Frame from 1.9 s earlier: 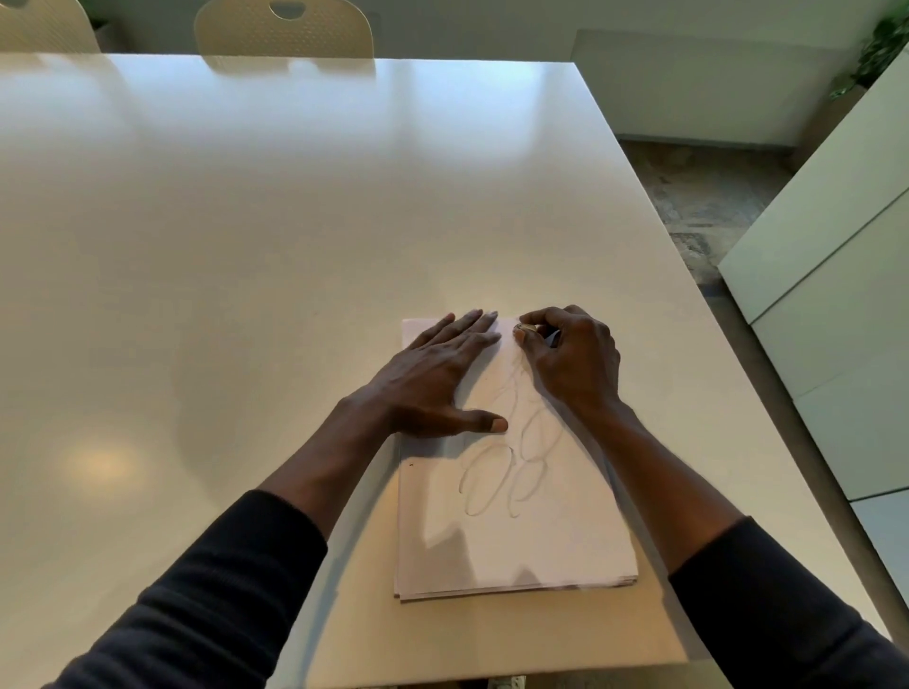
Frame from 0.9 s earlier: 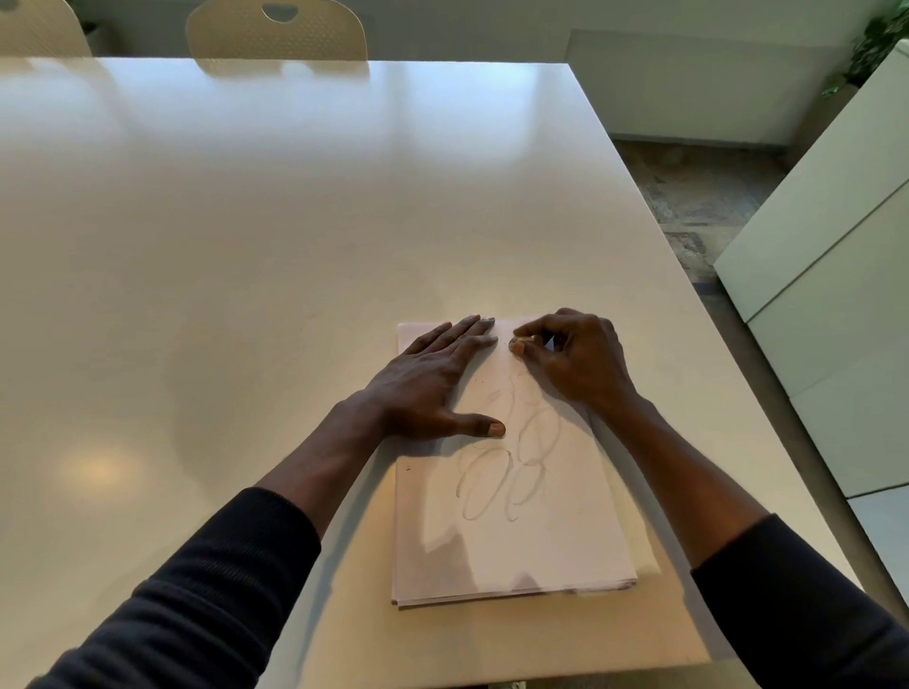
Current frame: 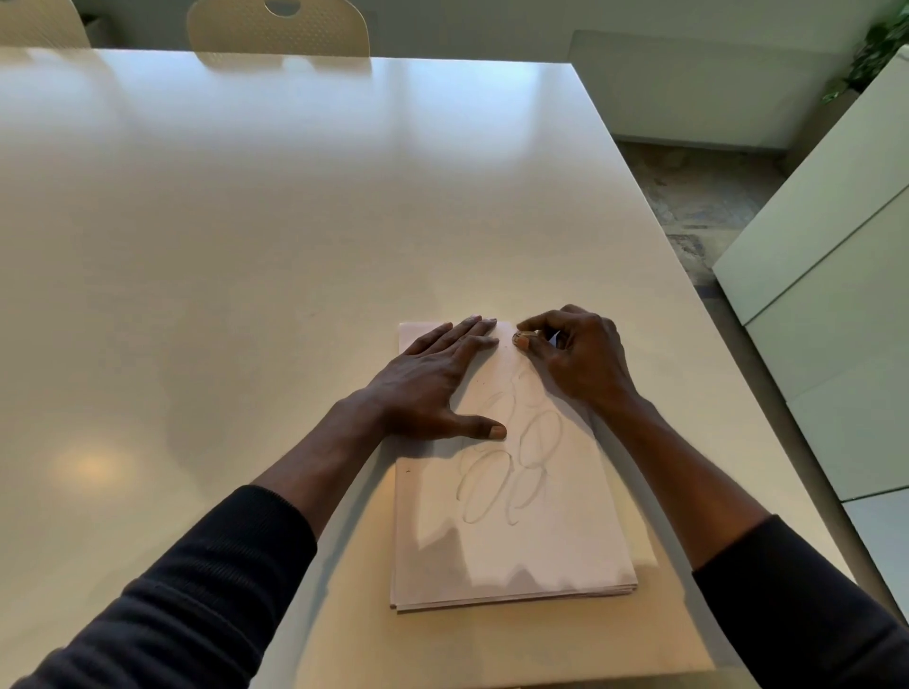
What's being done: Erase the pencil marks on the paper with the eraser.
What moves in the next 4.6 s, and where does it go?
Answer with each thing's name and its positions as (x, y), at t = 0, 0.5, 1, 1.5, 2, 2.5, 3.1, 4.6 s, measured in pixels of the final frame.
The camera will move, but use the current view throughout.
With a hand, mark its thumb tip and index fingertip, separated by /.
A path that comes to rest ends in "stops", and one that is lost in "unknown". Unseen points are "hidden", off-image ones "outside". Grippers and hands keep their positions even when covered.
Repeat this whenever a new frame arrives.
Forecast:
small white eraser: (523, 334) (527, 332) (526, 331) (525, 350) (524, 364) (535, 356) (536, 350) (532, 365)
right hand: (520, 334)/(522, 324) (525, 330)/(526, 321) (525, 329)/(526, 322) (524, 350)/(523, 340) (523, 360)/(524, 350) (534, 356)/(534, 346) (534, 350)/(533, 341) (532, 363)/(533, 353)

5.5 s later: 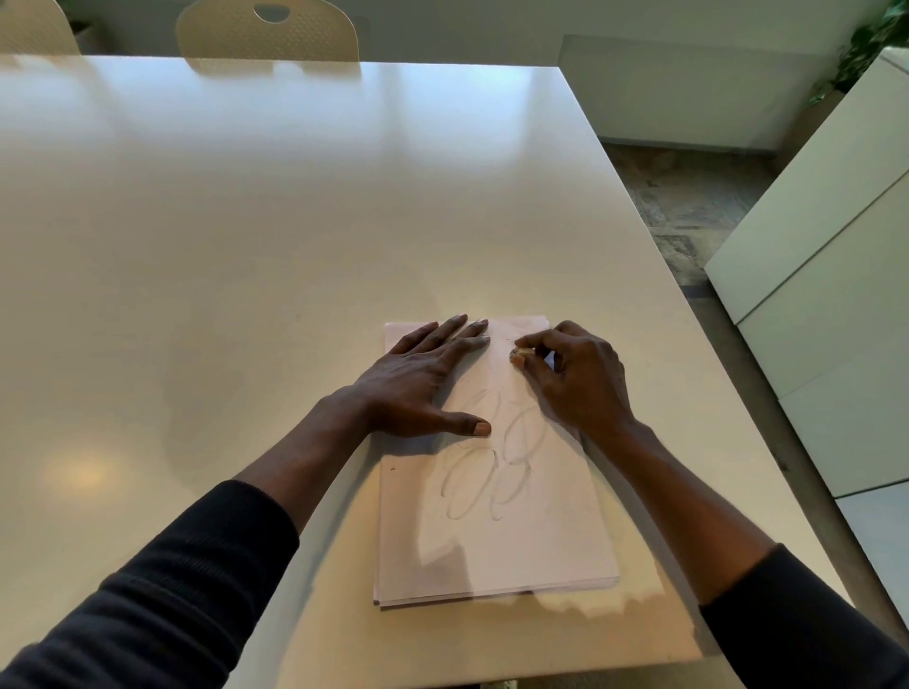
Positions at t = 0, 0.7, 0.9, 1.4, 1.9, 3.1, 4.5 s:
small white eraser: (520, 351) (518, 347) (524, 357) (531, 366) (534, 382) (528, 380) (522, 379)
right hand: (519, 351)/(520, 342) (517, 348)/(516, 338) (524, 360)/(521, 348) (530, 369)/(528, 358) (532, 383)/(532, 370) (526, 382)/(526, 369) (519, 381)/(520, 367)

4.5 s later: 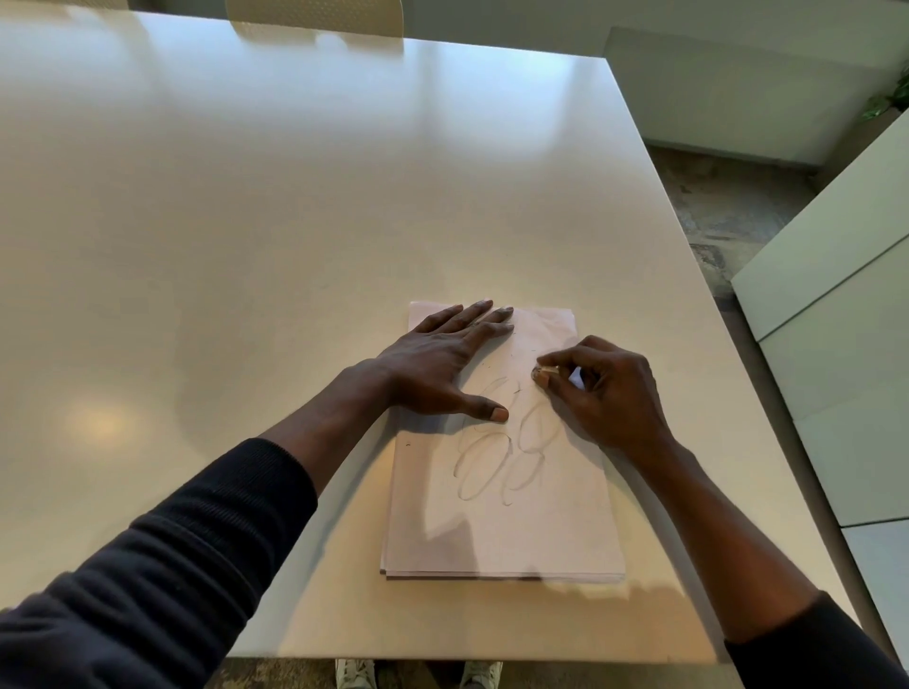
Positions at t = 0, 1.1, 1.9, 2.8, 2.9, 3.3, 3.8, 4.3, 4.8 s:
small white eraser: (544, 371) (525, 380) (527, 380) (491, 402) (505, 384) (491, 394) (498, 375) (480, 399) (474, 419)
left hand: (504, 414)/(510, 316) (501, 413)/(509, 317) (480, 451)/(482, 338) (471, 467)/(473, 344) stops
right hand: (541, 372)/(543, 358) (524, 380)/(523, 365) (522, 382)/(522, 369) (488, 406)/(489, 390) (500, 386)/(503, 373) (488, 396)/(489, 381) (496, 373)/(499, 361) (474, 400)/(476, 385) (473, 422)/(469, 405)

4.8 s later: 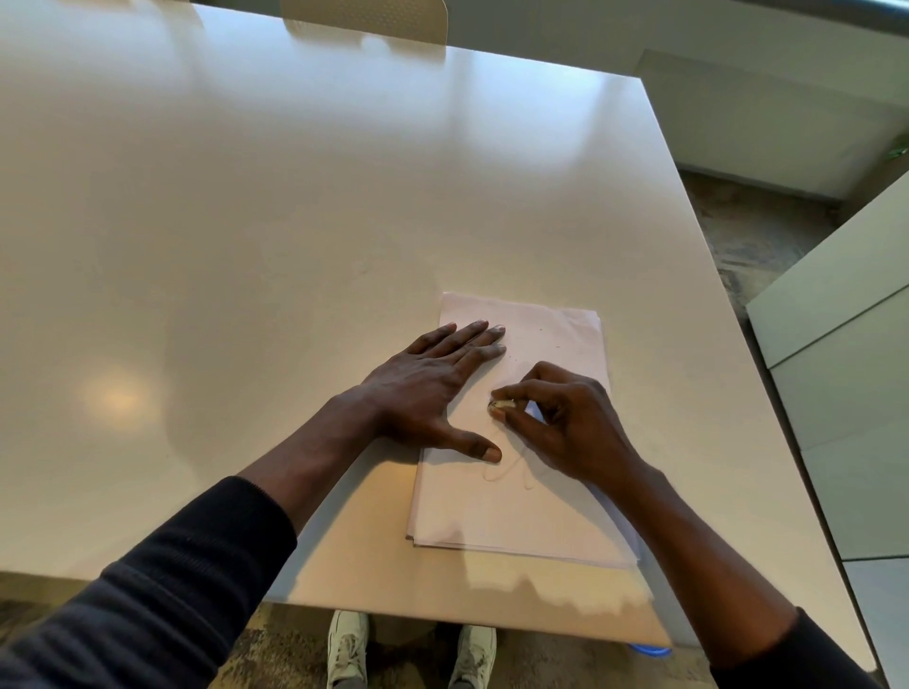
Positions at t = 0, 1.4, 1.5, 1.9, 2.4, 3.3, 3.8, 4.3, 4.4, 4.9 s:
small white eraser: (501, 405) (512, 396) (513, 397) (513, 396) (503, 413) (501, 427) (499, 441) (518, 430) (505, 451) (529, 435)
left hand: (496, 449)/(502, 335) (496, 450)/(502, 335) (497, 449)/(503, 335) (495, 473)/(494, 355) (487, 508)/(490, 368) stops
right hand: (501, 407)/(496, 391) (512, 397)/(506, 380) (514, 396)/(507, 380) (512, 399)/(507, 382) (501, 414)/(498, 397) (496, 430)/(495, 412) (496, 445)/(493, 424) (516, 433)/(513, 414) (502, 455)/(497, 433) (527, 438)/(524, 418)

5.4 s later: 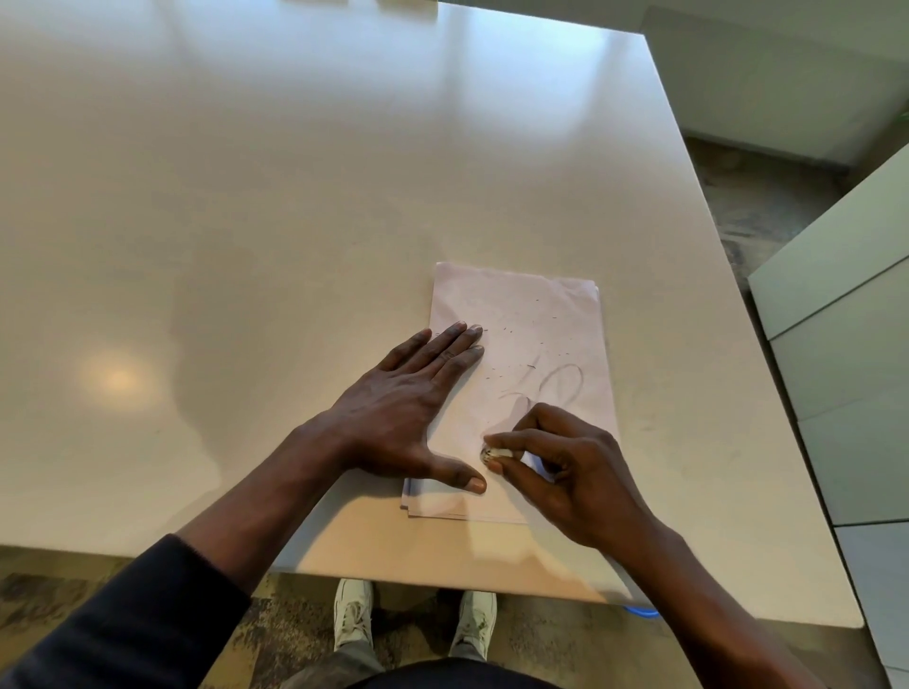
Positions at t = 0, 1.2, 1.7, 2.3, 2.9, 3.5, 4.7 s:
small white eraser: (497, 453) (535, 412) (507, 449) (512, 432) (518, 397) (520, 385) (532, 373)
right hand: (496, 459)/(490, 433) (533, 417)/(532, 398) (503, 454)/(500, 431) (508, 438)/(506, 415) (517, 400)/(515, 382) (518, 385)/(518, 370) (526, 375)/(528, 362)

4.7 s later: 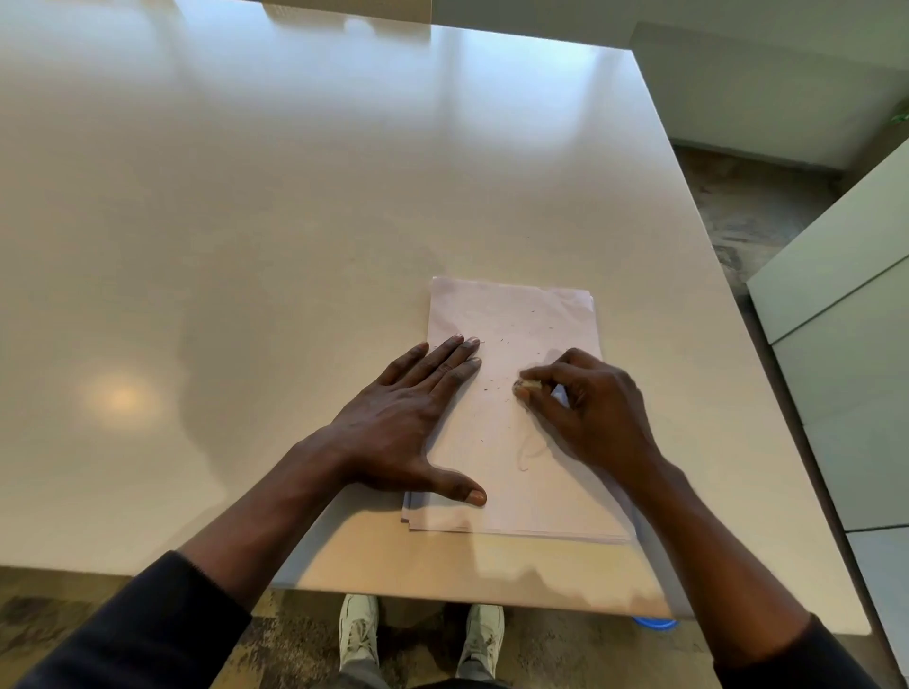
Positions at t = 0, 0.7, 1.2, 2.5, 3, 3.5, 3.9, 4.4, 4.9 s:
small white eraser: (528, 384) (536, 389) (519, 412) (538, 405) (532, 412) (526, 431) (525, 454) (544, 430) (572, 404)
left hand: (483, 491)/(478, 347) (482, 491)/(479, 347) (481, 491)/(478, 347) (482, 489)/(479, 347) (482, 490)/(478, 347) (482, 491)/(479, 347) (484, 490)/(481, 346) (532, 489)/(521, 348) (528, 487)/(518, 351)
right hand: (523, 385)/(524, 373) (533, 389)/(533, 375) (517, 415)/(514, 398) (536, 408)/(535, 390) (531, 416)/(528, 397) (524, 435)/(518, 415) (521, 467)/(517, 437) (550, 429)/(544, 422) (582, 407)/(575, 384)

